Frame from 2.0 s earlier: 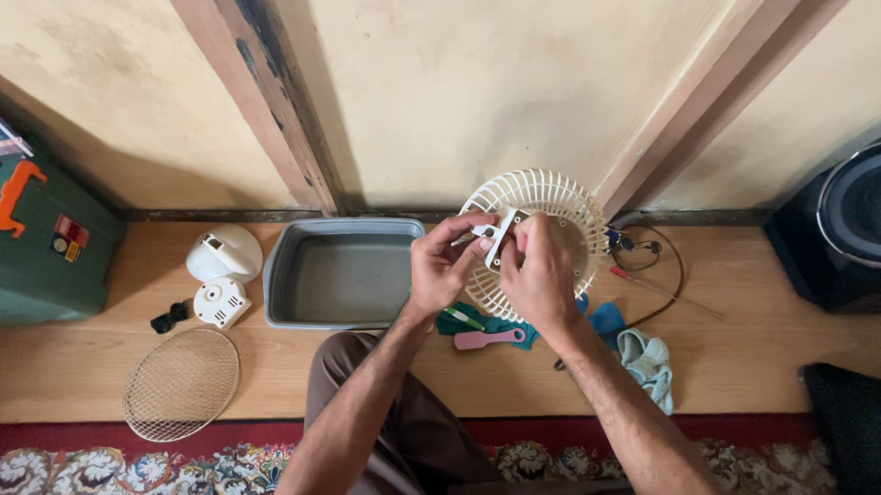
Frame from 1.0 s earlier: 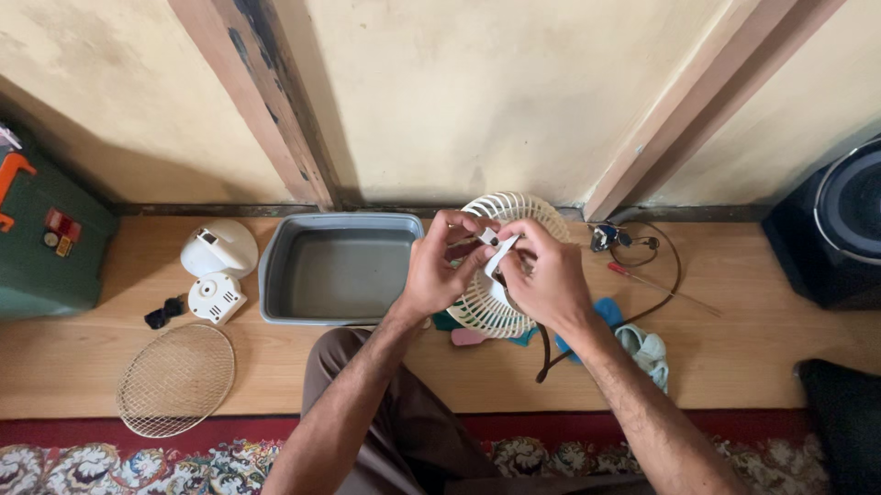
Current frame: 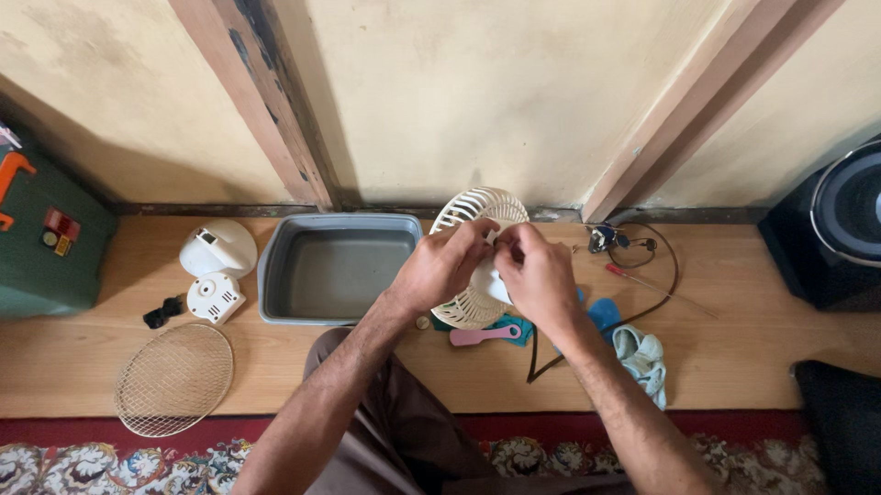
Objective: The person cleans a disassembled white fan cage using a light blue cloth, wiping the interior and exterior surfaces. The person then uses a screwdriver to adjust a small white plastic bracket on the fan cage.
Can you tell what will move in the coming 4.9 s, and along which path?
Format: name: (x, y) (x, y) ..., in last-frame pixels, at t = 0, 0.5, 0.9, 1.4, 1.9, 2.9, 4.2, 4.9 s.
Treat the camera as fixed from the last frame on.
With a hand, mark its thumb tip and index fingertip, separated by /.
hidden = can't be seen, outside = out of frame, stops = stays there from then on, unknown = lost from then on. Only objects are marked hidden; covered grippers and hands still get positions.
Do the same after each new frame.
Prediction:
white plastic fan cage: (480, 258) (474, 260) (474, 261) (485, 252) (511, 248) (517, 252) (516, 260) (524, 256)
left hand: (484, 245)/(487, 224) (486, 255)/(488, 243) (480, 270)/(489, 257) (472, 256)/(440, 257) (474, 257)/(439, 258) (480, 260)/(445, 253) (482, 262)/(464, 254) (475, 235)/(471, 224)

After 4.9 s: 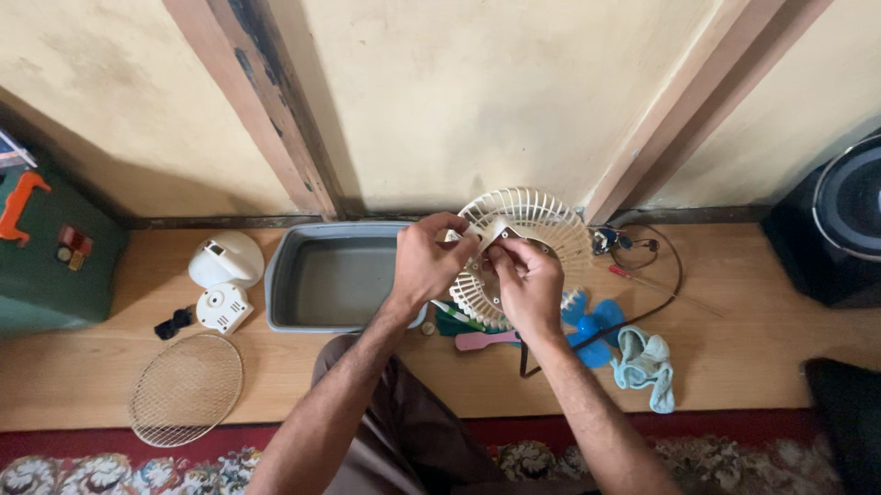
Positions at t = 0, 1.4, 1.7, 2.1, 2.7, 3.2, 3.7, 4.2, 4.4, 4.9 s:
white plastic fan cage: (520, 257) (504, 265) (478, 263) (478, 275) (483, 269) (498, 284) (504, 297) (495, 294) (496, 279) (534, 218)
black power cord: (534, 371) (545, 365) (543, 360) (546, 367) (551, 366) (545, 390) (553, 395) (545, 385) (548, 375) (632, 315)
left hand: (471, 237)/(467, 226) (453, 244)/(451, 242) (475, 261)/(472, 244) (475, 263)/(491, 254) (496, 284)/(494, 269) (499, 290)/(503, 282) (501, 291)/(507, 291) (504, 306)/(501, 274) (490, 278)/(489, 252) (468, 227)/(451, 197)
right hand: (494, 250)/(489, 243) (508, 256)/(504, 249) (519, 256)/(511, 253) (515, 262)/(511, 257) (505, 284)/(500, 278) (508, 293)/(512, 287) (515, 299)/(509, 298) (525, 294)/(517, 285) (533, 283)/(523, 275) (493, 233)/(494, 220)

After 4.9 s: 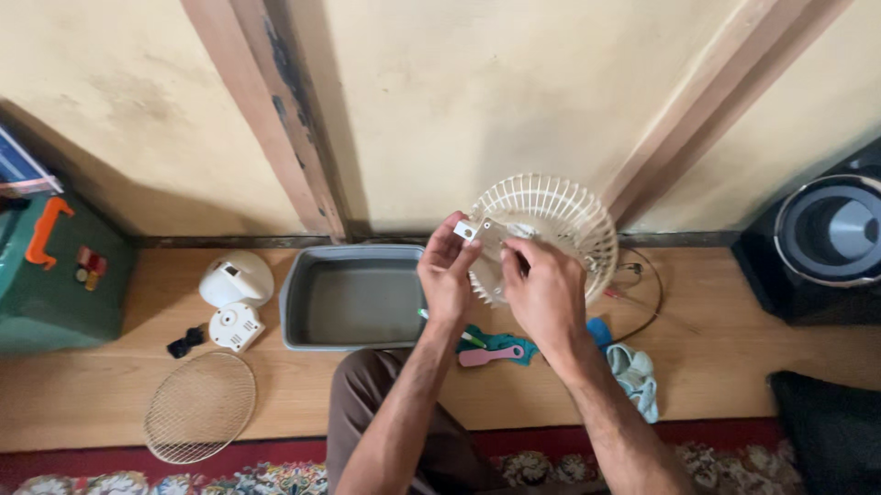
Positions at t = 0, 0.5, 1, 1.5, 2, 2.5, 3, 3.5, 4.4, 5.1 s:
white plastic fan cage: (541, 238) (533, 194) (532, 187) (534, 188) (537, 189) (536, 194) (528, 208) (542, 225) (569, 233) (551, 214)
black power cord: (637, 330) (630, 329) (630, 328) (633, 328) (634, 328) (547, 347) (543, 353) (549, 355) (553, 366) (546, 355)
left hand: (476, 245)/(459, 216) (462, 231)/(444, 203) (464, 225)/(443, 198) (468, 227)/(446, 200) (475, 226)/(452, 198) (487, 226)/(463, 195) (513, 239)/(490, 200) (516, 241)/(496, 204) (496, 231)/(486, 201) (508, 239)/(495, 202)
right hand: (505, 252)/(505, 240) (491, 230)/(485, 206) (494, 228)/(483, 203) (496, 223)/(487, 210) (494, 220)/(487, 209) (500, 215)/(496, 207) (515, 229)/(507, 219) (521, 231)/(516, 223) stops

